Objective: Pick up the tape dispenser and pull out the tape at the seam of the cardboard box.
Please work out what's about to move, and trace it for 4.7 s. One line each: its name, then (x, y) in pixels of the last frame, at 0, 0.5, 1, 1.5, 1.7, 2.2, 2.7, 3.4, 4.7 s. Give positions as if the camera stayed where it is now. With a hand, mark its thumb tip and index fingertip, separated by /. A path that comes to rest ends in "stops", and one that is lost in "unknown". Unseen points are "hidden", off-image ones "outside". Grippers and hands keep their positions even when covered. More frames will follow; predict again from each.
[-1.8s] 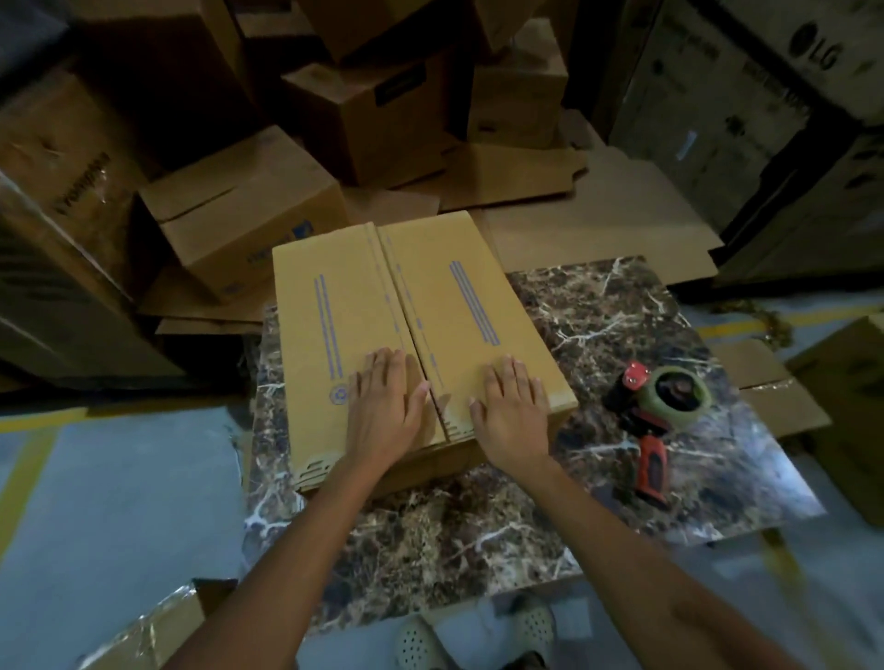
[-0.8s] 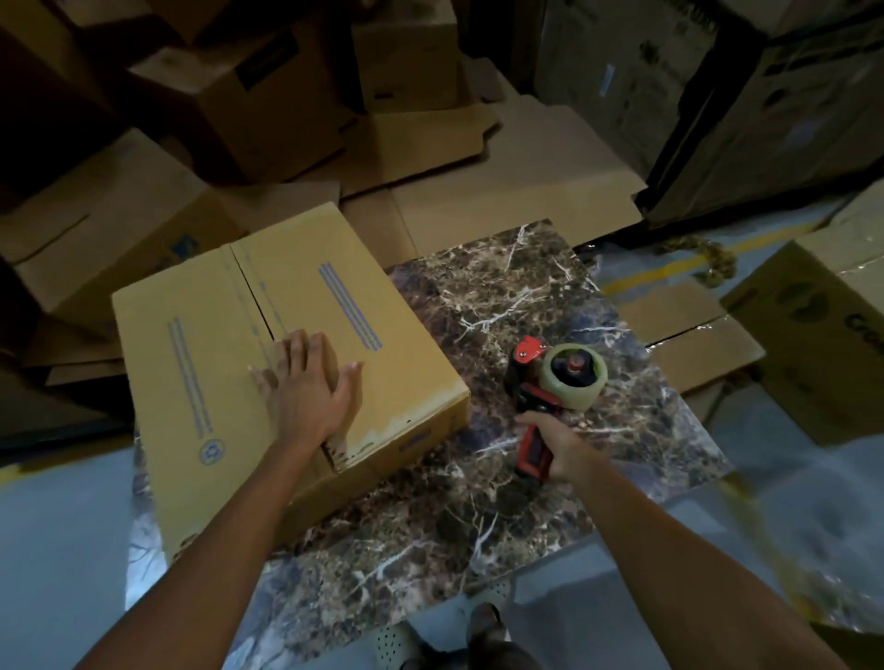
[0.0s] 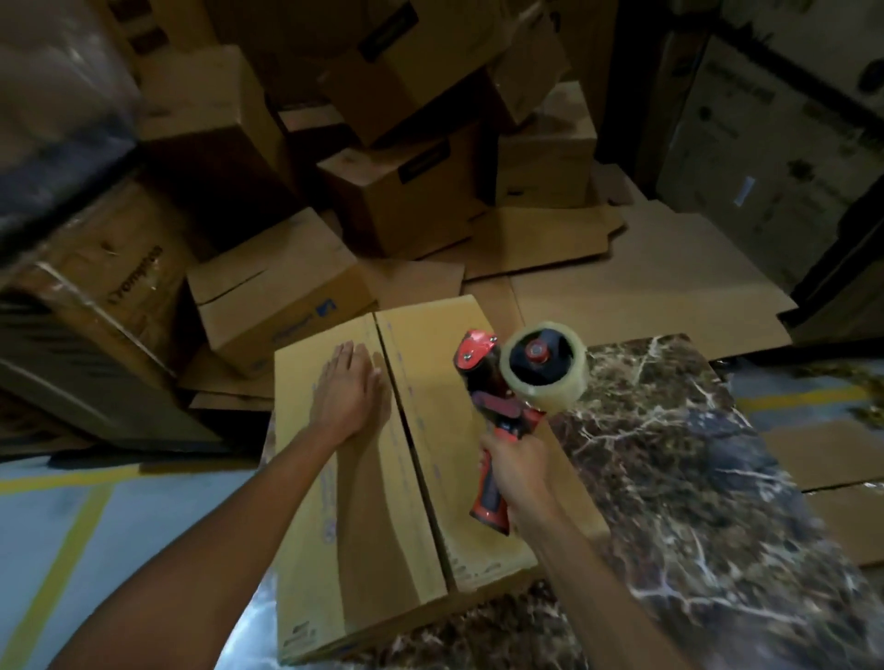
yellow-brown cardboard box: (414, 470) (434, 463) (462, 487) (495, 516) (495, 516) (495, 516) (495, 516) (488, 513) (476, 505)
red and black tape dispenser with clear tape roll: (518, 391) (475, 388) (488, 372) (426, 404) (387, 416) (359, 405) (350, 407) (360, 429) (395, 448)
left hand: (376, 368)/(359, 347) (355, 348)/(340, 327) (335, 430)/(296, 426) (340, 446)/(385, 462) (339, 453)/(364, 454) (304, 424)/(325, 432) (279, 418)/(284, 441) (324, 451)/(333, 455) (315, 463)/(322, 432)
right hand: (477, 444)/(489, 456) (446, 442)/(451, 462) (493, 436)/(503, 451) (448, 470)/(472, 469) (415, 479)/(434, 460) (379, 459)/(392, 440) (371, 461)/(409, 455) (364, 475)/(385, 454) (415, 496)/(433, 487)

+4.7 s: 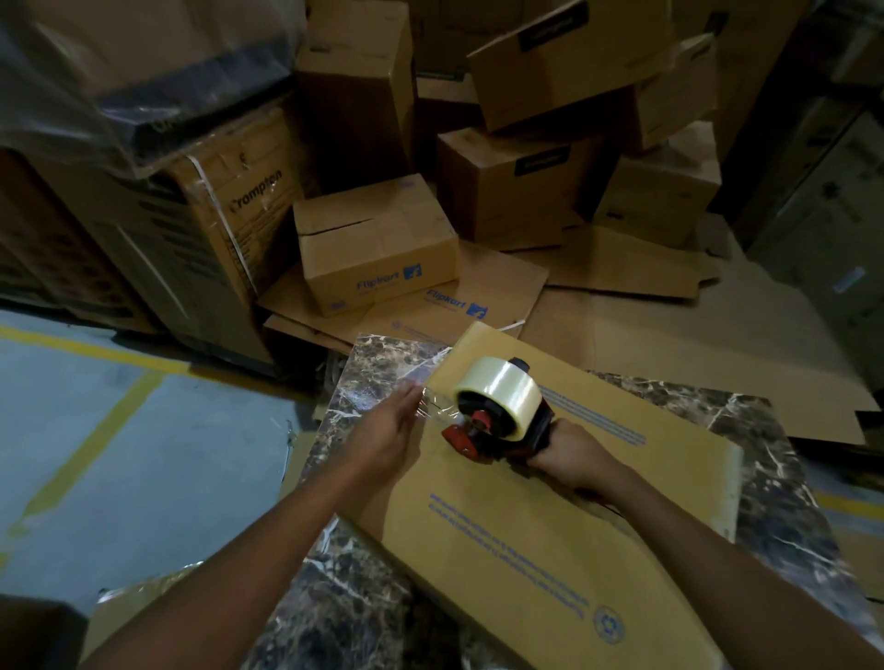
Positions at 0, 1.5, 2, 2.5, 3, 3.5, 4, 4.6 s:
yellow-brown cardboard box: (550, 490) (545, 511) (526, 494) (527, 488) (533, 484) (524, 481) stops
red and black tape dispenser with clear tape roll: (497, 414) (589, 456) (588, 456) (639, 479) (697, 505) (722, 518) (731, 533) (766, 569)
left hand: (417, 405)/(426, 380) (466, 443)/(457, 393) (553, 507)/(539, 440) (607, 545)/(584, 463) (622, 549)/(593, 463) (668, 581)/(640, 492) (744, 632)/(688, 520) (731, 615)/(710, 535)
right hand: (513, 462)/(520, 460) (611, 510)/(615, 496) (624, 511)/(635, 509) (671, 538)/(697, 536) (745, 574)/(730, 543) (780, 588)/(762, 557) (803, 602)/(812, 602) (852, 628)/(849, 623)

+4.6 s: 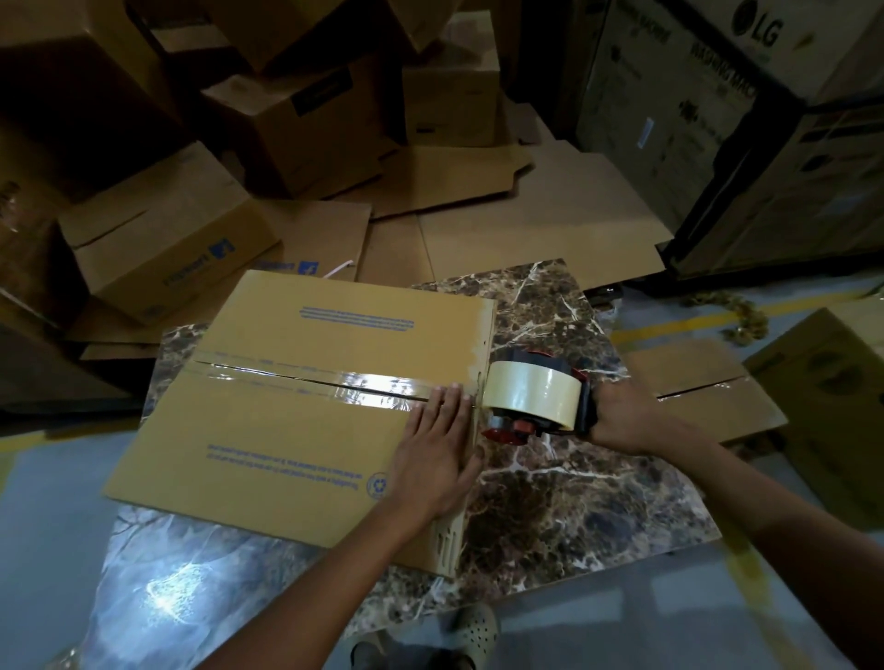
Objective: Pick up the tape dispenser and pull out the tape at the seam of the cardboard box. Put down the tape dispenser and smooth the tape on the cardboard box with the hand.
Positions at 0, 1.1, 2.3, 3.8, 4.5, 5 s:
red and black tape dispenser with clear tape roll: (536, 398) (509, 405) (572, 422) stops
left hand: (482, 446)/(464, 389) (481, 449)/(466, 394) (458, 413)/(454, 377) (451, 339)/(447, 332) (417, 358)/(413, 326) (369, 342)/(371, 317)
right hand: (574, 415)/(580, 413) (559, 435)/(568, 434) (531, 380)/(531, 375) (493, 355)/(492, 378) (447, 349)/(479, 364) (426, 349)/(474, 344)

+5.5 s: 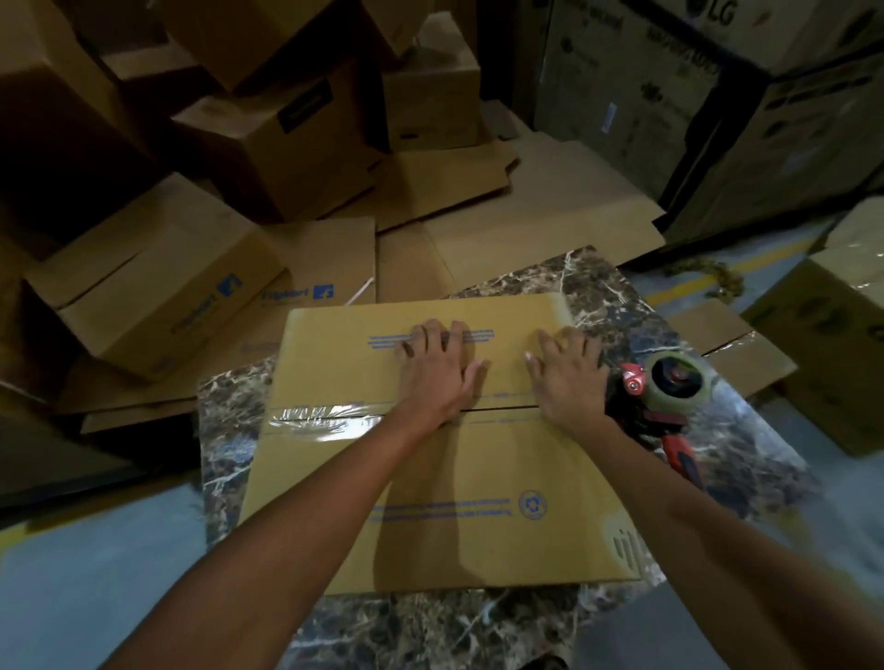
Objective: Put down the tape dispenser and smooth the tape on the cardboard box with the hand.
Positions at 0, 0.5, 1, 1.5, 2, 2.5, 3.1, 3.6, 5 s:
yellow-brown cardboard box: (435, 435) (430, 434) (450, 437) (443, 438) (457, 449) (448, 420) (441, 384) (440, 389) (406, 372)
left hand: (477, 358)/(453, 327) (525, 357)/(507, 325) (404, 366)/(384, 333) (309, 378)/(284, 381) (296, 461)/(284, 441) (270, 475)/(263, 454) (280, 489)/(263, 466) (333, 497)/(338, 403) (368, 450)/(347, 412)
right hand: (532, 356)/(546, 337) (574, 348)/(581, 346) (567, 358)/(583, 345) (538, 353)/(581, 336) (340, 452)/(384, 397) (311, 457)/(331, 403) (306, 515)/(332, 440) (324, 518)/(344, 441) (411, 510)/(380, 423)

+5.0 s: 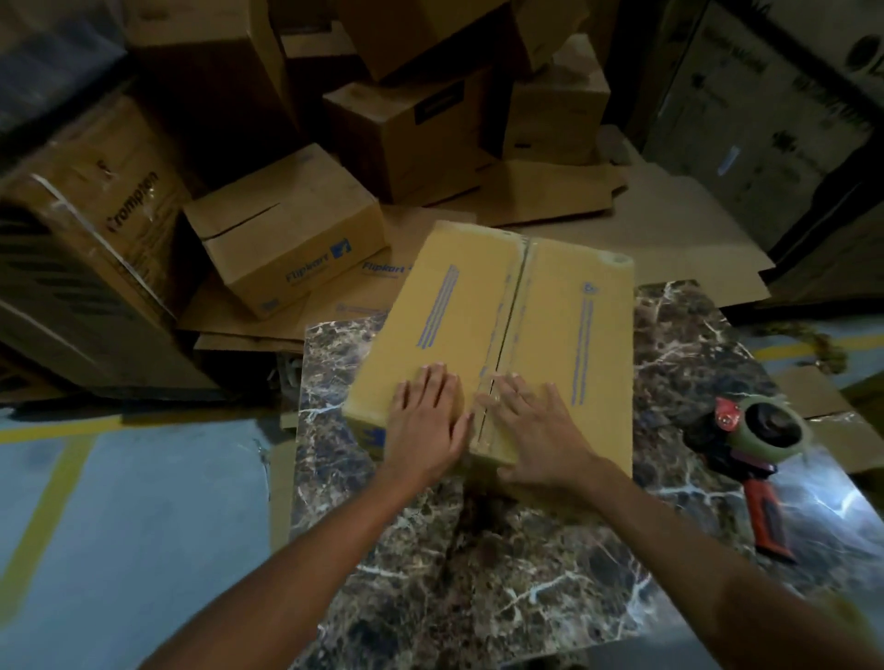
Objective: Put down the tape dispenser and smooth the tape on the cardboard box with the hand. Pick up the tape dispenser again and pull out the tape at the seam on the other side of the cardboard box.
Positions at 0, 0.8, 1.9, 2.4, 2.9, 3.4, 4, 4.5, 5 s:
yellow-brown cardboard box: (504, 352) (499, 362) (512, 360) (528, 366) stops
red and black tape dispenser with clear tape roll: (753, 449) (753, 449) (767, 409) (644, 359) (476, 394) (445, 413) (475, 427) (476, 428) (464, 429)
left hand: (468, 408)/(451, 373) (655, 429)/(633, 389) (675, 388)/(652, 373) (601, 364)/(624, 374) (443, 432)/(456, 423) (360, 452)/(364, 459) (365, 461)/(372, 476) (390, 492)/(389, 482) (392, 455)/(407, 463)
right hand: (492, 473)/(480, 389) (705, 440)/(705, 430) (737, 452)/(752, 460) (693, 428)/(707, 426) (540, 444)/(568, 443) (501, 460)/(523, 463) (511, 459)/(536, 460) (515, 459)/(534, 457) (529, 462)/(534, 463)

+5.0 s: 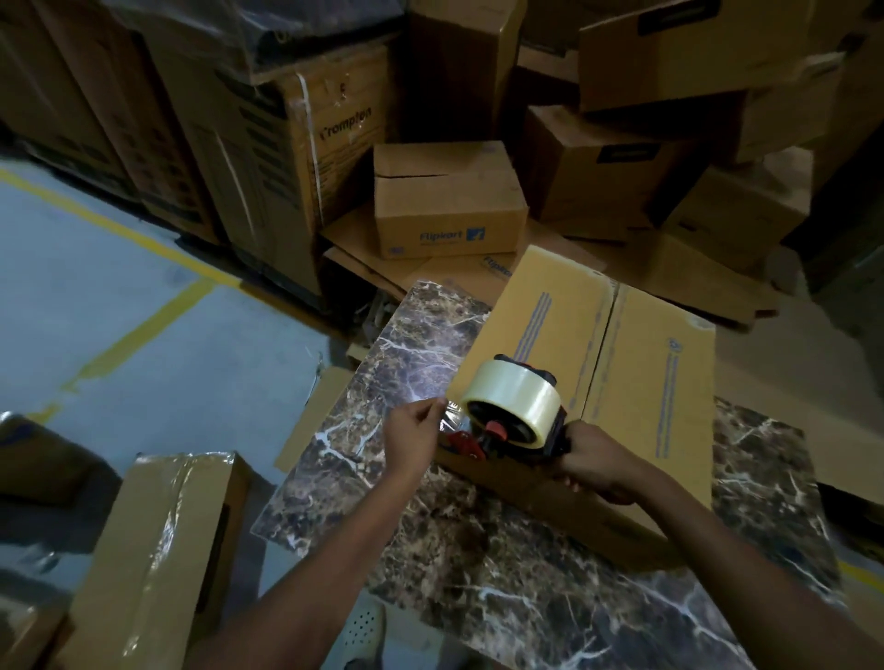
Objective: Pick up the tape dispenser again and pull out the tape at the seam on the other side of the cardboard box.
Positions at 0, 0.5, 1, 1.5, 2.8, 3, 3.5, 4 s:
red and black tape dispenser with clear tape roll: (508, 414) (506, 415) (569, 445) (632, 474) (712, 521) (753, 551) (790, 583) (737, 577)
left hand: (442, 397)/(448, 411) (448, 405)/(443, 403) (478, 449)/(487, 414) (481, 449)/(488, 415) (598, 525)/(623, 488) (598, 524)/(624, 487) (664, 567)/(693, 524) (678, 552)/(693, 522)
right hand: (550, 469)/(554, 473) (550, 468)/(574, 465) (612, 495)/(638, 489) (668, 516)/(697, 529) (758, 582)/(741, 555) (799, 611)/(786, 587) (838, 640)/(810, 608) (784, 651)/(777, 638)

